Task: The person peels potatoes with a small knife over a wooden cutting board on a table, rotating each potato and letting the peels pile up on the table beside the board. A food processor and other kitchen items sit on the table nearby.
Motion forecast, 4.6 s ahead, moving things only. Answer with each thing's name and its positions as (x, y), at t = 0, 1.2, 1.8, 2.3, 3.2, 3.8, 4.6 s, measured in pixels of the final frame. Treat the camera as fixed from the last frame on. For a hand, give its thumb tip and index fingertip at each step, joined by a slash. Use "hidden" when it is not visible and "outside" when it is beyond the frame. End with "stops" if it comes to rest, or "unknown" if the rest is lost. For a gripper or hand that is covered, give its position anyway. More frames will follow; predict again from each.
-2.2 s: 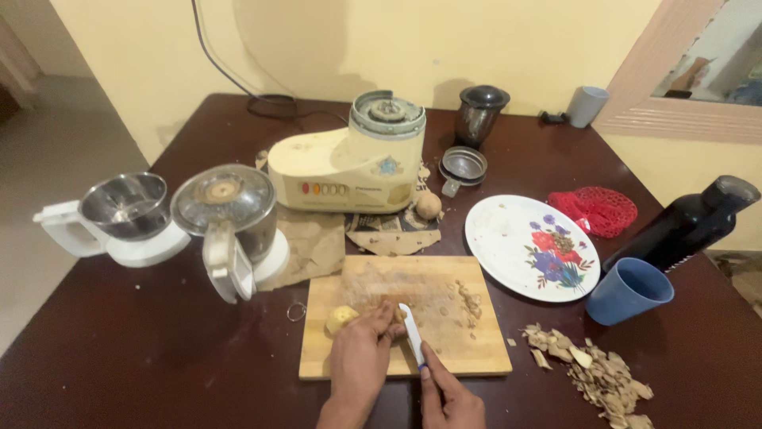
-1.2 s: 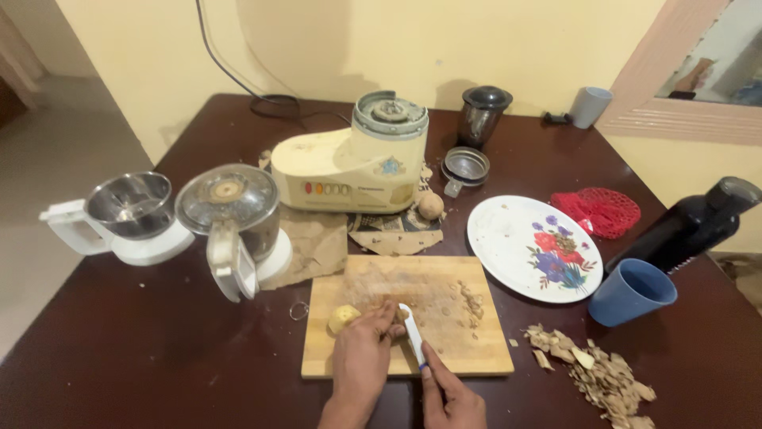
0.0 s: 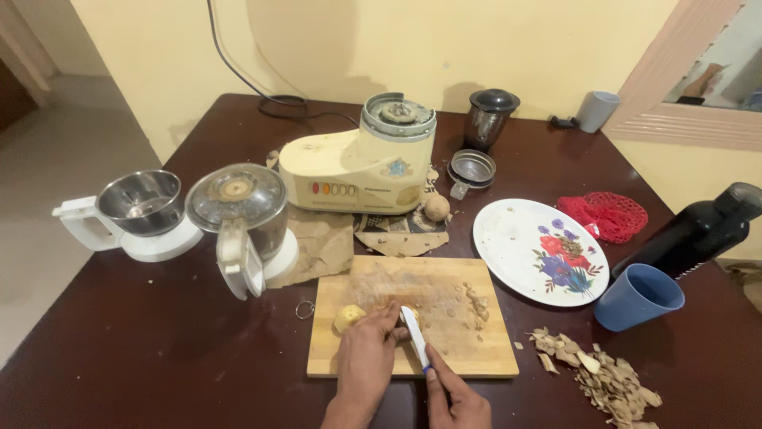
small knife with blue handle: (418, 340) (437, 338) (447, 337) (445, 338) (440, 338) (435, 338) (430, 339)
left hand: (396, 332)/(396, 301) (397, 313)/(392, 311) (419, 282)/(413, 281) (412, 310)/(413, 289) (422, 334)/(394, 300) (413, 335)/(398, 298) (409, 326)/(397, 295)
right hand: (431, 372)/(430, 347) (432, 357)/(444, 342) (440, 357)/(451, 347) (446, 363)/(455, 339) (441, 365)/(451, 335) (438, 367)/(447, 333) (436, 372)/(442, 337)

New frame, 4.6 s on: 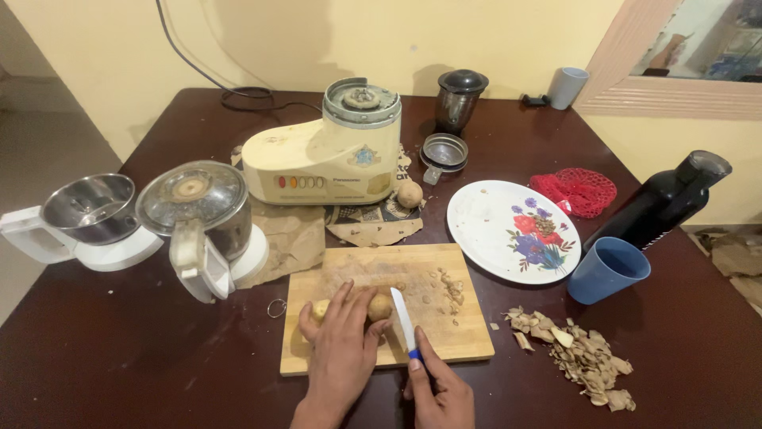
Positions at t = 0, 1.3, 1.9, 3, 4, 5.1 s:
left hand: (383, 321)/(370, 291) (367, 327)/(369, 288) (364, 331)/(368, 290) (362, 330)/(366, 292) (360, 329)/(365, 291) (370, 326)/(367, 291)
right hand: (414, 365)/(420, 328) (415, 365)/(407, 339) stops

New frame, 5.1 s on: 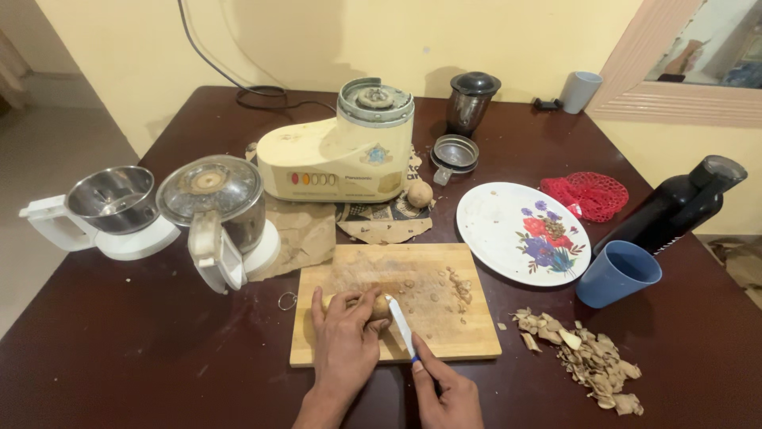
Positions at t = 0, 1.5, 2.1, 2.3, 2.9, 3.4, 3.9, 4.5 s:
small knife with blue handle: (406, 336) (426, 331) (425, 331) (423, 330) (426, 330) (428, 330) (418, 333) (405, 335)
left hand: (379, 320)/(377, 286) (387, 319)/(372, 284) (366, 308)/(365, 302) (364, 305)/(357, 301) (356, 274)/(357, 276) (357, 281)/(366, 265) (373, 318)/(367, 300) (378, 317)/(363, 303)
right hand: (419, 363)/(417, 336) (431, 360)/(432, 330) (432, 363)/(435, 329) (432, 362)/(433, 332) (433, 363)/(436, 334) (432, 364)/(436, 334) (425, 361)/(428, 334) (414, 361)/(414, 331)

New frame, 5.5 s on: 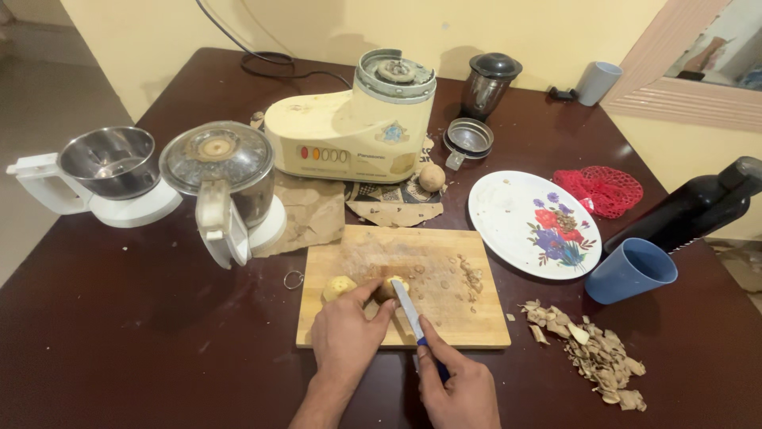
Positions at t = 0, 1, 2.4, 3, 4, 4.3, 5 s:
left hand: (393, 305)/(377, 283) (392, 304)/(383, 279) (389, 305)/(376, 284) (388, 303)/(376, 281) (385, 304)/(376, 282) (389, 306)/(375, 282) (402, 286)/(389, 282)
right hand: (418, 349)/(422, 314) (420, 348)/(424, 313) (416, 354)/(416, 312) (413, 351)/(417, 317) (411, 357)/(415, 321) (420, 356)/(420, 319) (434, 356)/(432, 322)

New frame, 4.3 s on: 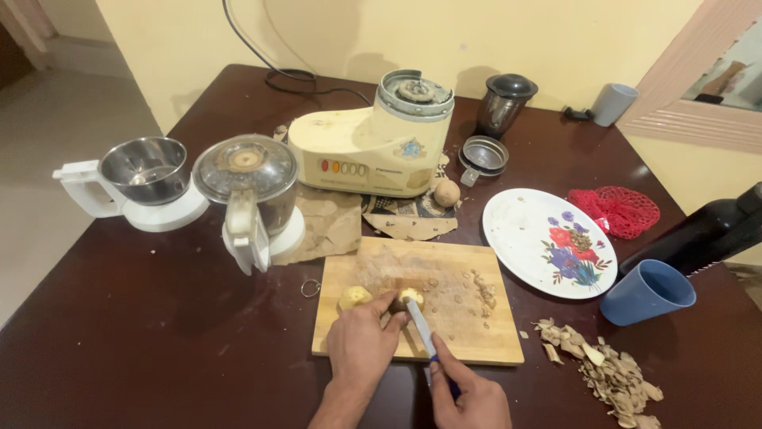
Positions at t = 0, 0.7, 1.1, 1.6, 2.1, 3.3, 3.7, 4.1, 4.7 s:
small knife with blue handle: (425, 335) (438, 334) (447, 329) (459, 326) (463, 320) (460, 319) (456, 320) (451, 325) (448, 327)
left hand: (406, 316)/(393, 292) (420, 296)/(407, 292) (415, 275)/(408, 280) (409, 270)/(423, 256) (408, 277)/(419, 255) (416, 313)/(405, 278) (416, 306)/(410, 270) (422, 312)/(415, 280) (423, 318)/(408, 262)
right hand: (435, 367)/(436, 330) (448, 368)/(447, 333) (455, 362)/(455, 338) (462, 357)/(462, 328) (464, 351)/(465, 322) (463, 350)/(466, 320) (459, 354)/(465, 325) (454, 354)/(461, 324) (453, 354)/(461, 326)

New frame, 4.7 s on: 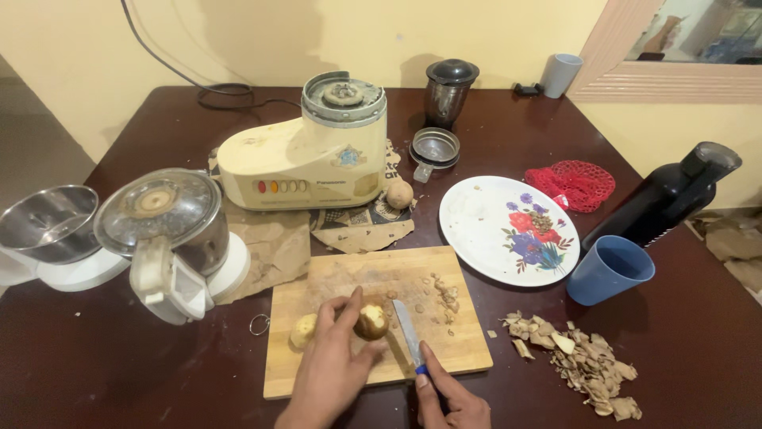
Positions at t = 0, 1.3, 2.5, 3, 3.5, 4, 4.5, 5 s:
small knife with blue handle: (413, 346) (419, 336) (402, 342) (395, 346) (398, 343) (399, 342) stops
left hand: (380, 346)/(358, 286) (380, 331)/(373, 274) (378, 332)/(360, 304) stops
right hand: (421, 375)/(426, 342) (425, 367)/(427, 331) (409, 370)/(415, 340) (404, 371)/(403, 336) (405, 374)/(408, 335) (407, 374)/(410, 337) (413, 374)/(414, 341) (417, 376)/(416, 341)

